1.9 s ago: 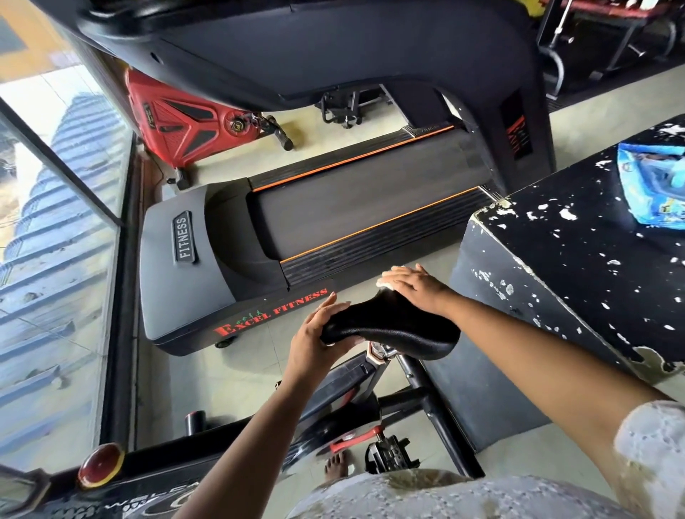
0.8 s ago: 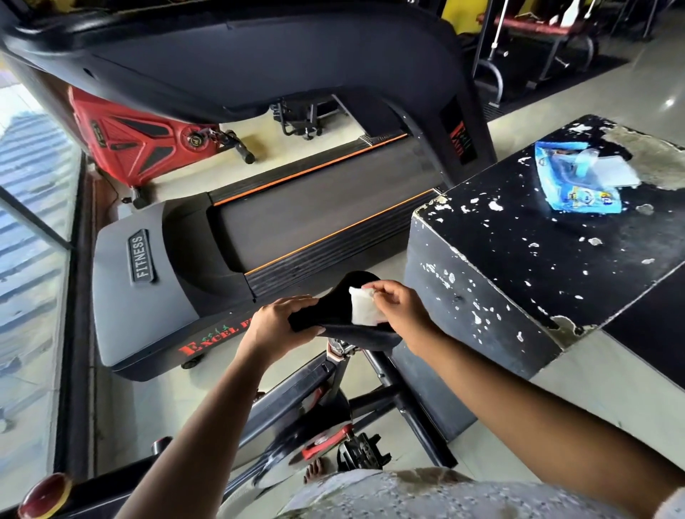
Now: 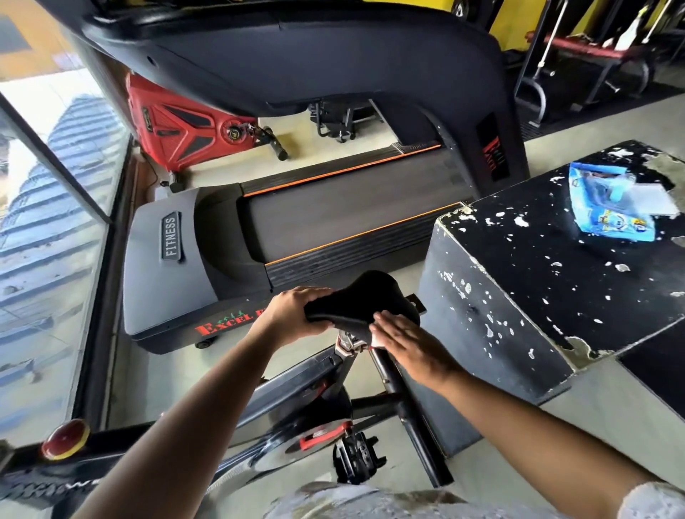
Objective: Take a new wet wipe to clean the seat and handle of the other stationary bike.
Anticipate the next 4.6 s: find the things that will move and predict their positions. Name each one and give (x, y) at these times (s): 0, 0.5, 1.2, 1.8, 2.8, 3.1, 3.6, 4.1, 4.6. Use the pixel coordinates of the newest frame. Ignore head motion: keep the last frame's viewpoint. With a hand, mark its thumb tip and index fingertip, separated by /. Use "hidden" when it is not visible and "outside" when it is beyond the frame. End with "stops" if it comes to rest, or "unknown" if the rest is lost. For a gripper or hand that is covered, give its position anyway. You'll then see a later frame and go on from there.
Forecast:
white wet wipe: (378, 336) (385, 293) (236, 263) (52, 315) outside outside outside outside outside
left hand: (326, 325)/(330, 288) (307, 325)/(312, 285) (126, 335)/(116, 279) outside unknown
right hand: (399, 337)/(376, 321) (408, 299)/(394, 300) (239, 260)/(235, 261) (47, 308)/(49, 314) outside outside outside outside outside

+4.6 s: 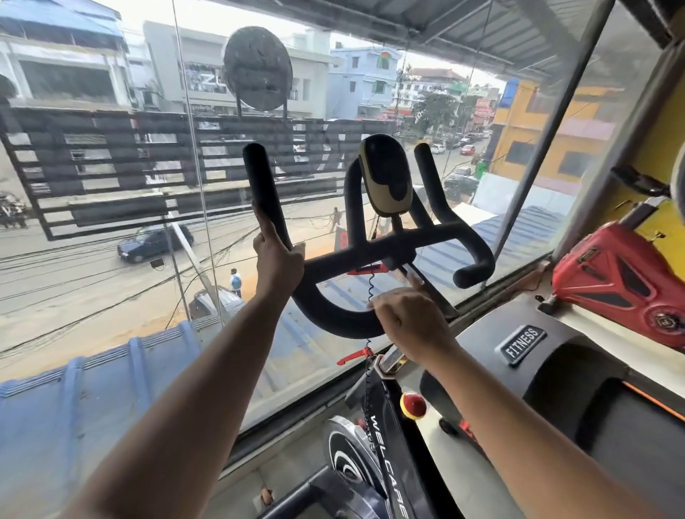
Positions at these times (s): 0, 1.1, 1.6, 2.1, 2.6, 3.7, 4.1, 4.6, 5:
white wet wipe: (374, 302) (407, 286) (397, 327) (397, 327) (354, 332) (310, 284) (343, 306) (323, 298) (398, 285)
right hand: (379, 294)/(373, 318) (425, 294)/(401, 285) (387, 315)/(391, 313) (349, 339)/(387, 319) (351, 352)/(337, 325) (308, 321)/(302, 285) (346, 328)/(342, 297) (322, 336)/(325, 301) (402, 289)/(391, 285)

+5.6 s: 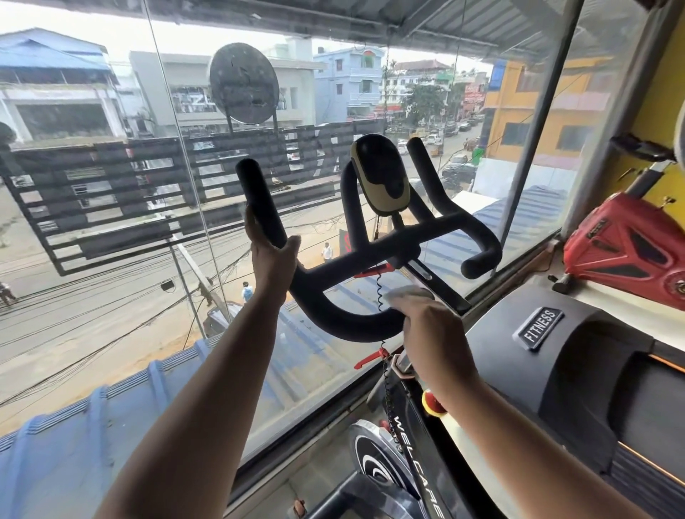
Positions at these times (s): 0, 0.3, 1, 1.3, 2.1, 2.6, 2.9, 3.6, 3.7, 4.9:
white wet wipe: (405, 295) (318, 291) (334, 294) (321, 280) (324, 277) (391, 249) (329, 282) (303, 260) (302, 261) (352, 250)
right hand: (401, 313)/(383, 295) (322, 300)/(314, 278) (334, 293)/(339, 292) (327, 286)/(322, 286) (327, 280)/(326, 276) (389, 249)/(393, 253) (325, 282)/(330, 282) (309, 262)/(297, 258) (315, 268)/(297, 263) (352, 252)/(358, 252)

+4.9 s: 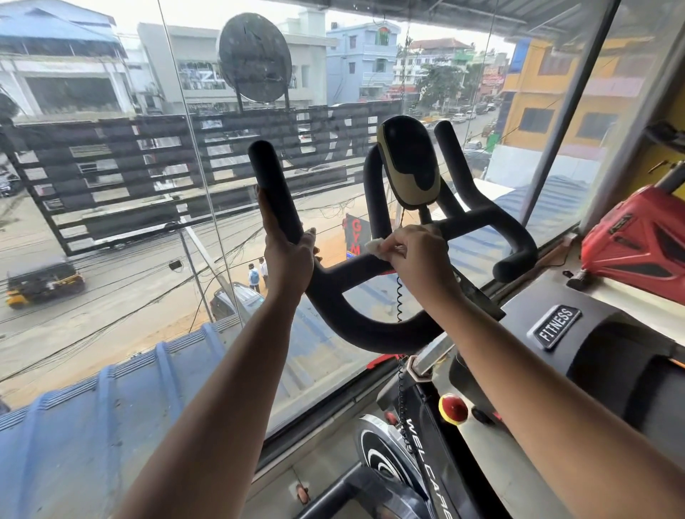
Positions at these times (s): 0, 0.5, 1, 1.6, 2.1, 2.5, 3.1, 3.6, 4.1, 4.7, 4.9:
white wet wipe: (376, 248) (367, 260) (371, 257) (417, 237) (395, 235) (394, 237) (389, 252) (417, 261) (418, 264) (456, 240) (450, 252)
left hand: (307, 235)/(260, 192) (317, 232)/(267, 192) (328, 236)/(267, 187) (320, 233)/(264, 185) (329, 235)/(266, 190) (326, 235)/(266, 190) (326, 234)/(266, 190) (326, 233)/(267, 187) (336, 232)/(279, 191) (416, 249)/(375, 189) (418, 249)/(378, 188)
right hand: (375, 250)/(382, 251) (375, 254)/(369, 246) (375, 259)/(369, 253) (424, 242)/(417, 234) (407, 240)/(394, 235) (415, 246)/(399, 234) (404, 271)/(391, 258) (429, 282)/(417, 265) (428, 274)/(420, 259) (457, 225)/(458, 234) (450, 241)/(455, 248)

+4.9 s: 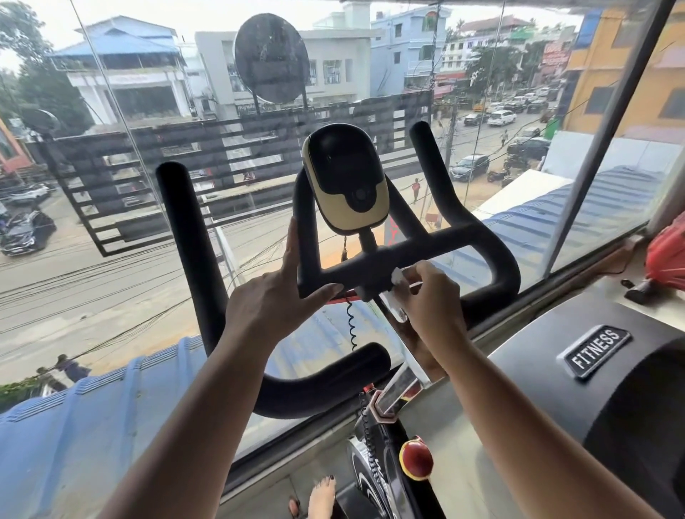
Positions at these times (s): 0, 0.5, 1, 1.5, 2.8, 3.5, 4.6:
white wet wipe: (399, 282) (406, 277) (365, 290) (358, 286) (350, 258) (382, 242) (409, 213)
right hand: (399, 270)/(408, 278) (406, 268)/(412, 272) (374, 280)/(378, 271) (364, 281)/(361, 271) (369, 277)/(350, 257) (400, 242)/(382, 235) (414, 206)/(407, 201)

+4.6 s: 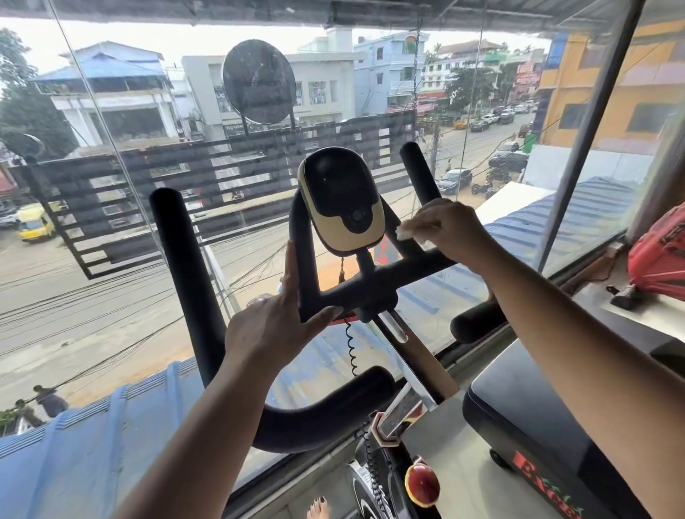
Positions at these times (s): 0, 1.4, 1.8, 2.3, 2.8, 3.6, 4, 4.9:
white wet wipe: (405, 231) (387, 201) (414, 244) (422, 253) (385, 194) (418, 247) (375, 261) (428, 245)
right hand: (409, 224)/(402, 220) (405, 215)/(384, 200) (442, 256)/(412, 237) (446, 257)/(417, 241) (394, 223)/(377, 198) (446, 253)/(416, 235) (410, 278)/(379, 250) (433, 245)/(426, 242)

